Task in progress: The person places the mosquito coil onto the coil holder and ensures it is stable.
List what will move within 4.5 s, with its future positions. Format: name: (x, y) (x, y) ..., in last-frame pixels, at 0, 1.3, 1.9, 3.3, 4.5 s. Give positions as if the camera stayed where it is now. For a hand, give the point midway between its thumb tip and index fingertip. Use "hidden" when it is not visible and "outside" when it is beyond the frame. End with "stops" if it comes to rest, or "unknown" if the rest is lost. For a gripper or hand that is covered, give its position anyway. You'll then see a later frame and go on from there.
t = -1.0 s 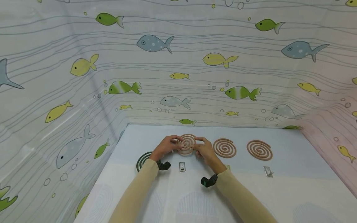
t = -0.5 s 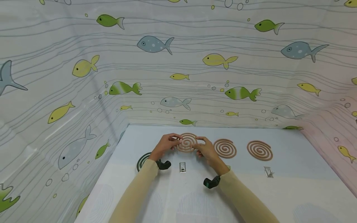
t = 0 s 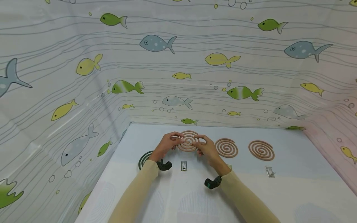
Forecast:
light brown spiral mosquito coil: (189, 141) (186, 144) (184, 147) (182, 155) (181, 159)
left hand: (181, 139) (178, 144) (176, 148) (174, 156) (174, 159)
right hand: (190, 140) (188, 143) (185, 146) (184, 154) (181, 160)

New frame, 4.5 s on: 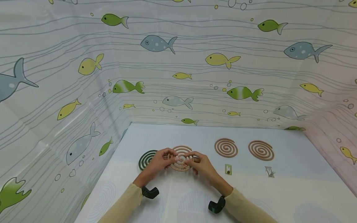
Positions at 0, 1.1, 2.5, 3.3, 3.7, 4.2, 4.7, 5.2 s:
light brown spiral mosquito coil: (181, 159) (182, 161) (185, 165) stops
left hand: (174, 158) (175, 162) (179, 167) (179, 163) stops

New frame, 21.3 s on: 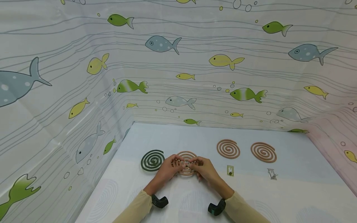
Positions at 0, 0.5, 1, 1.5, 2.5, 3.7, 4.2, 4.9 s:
left hand: (181, 164) (180, 164) (178, 167) (177, 167) (185, 157) (204, 151) (209, 149) (218, 149)
right hand: (186, 165) (186, 165) (191, 163) (196, 163) (207, 158) (220, 153) (225, 152) (236, 152)

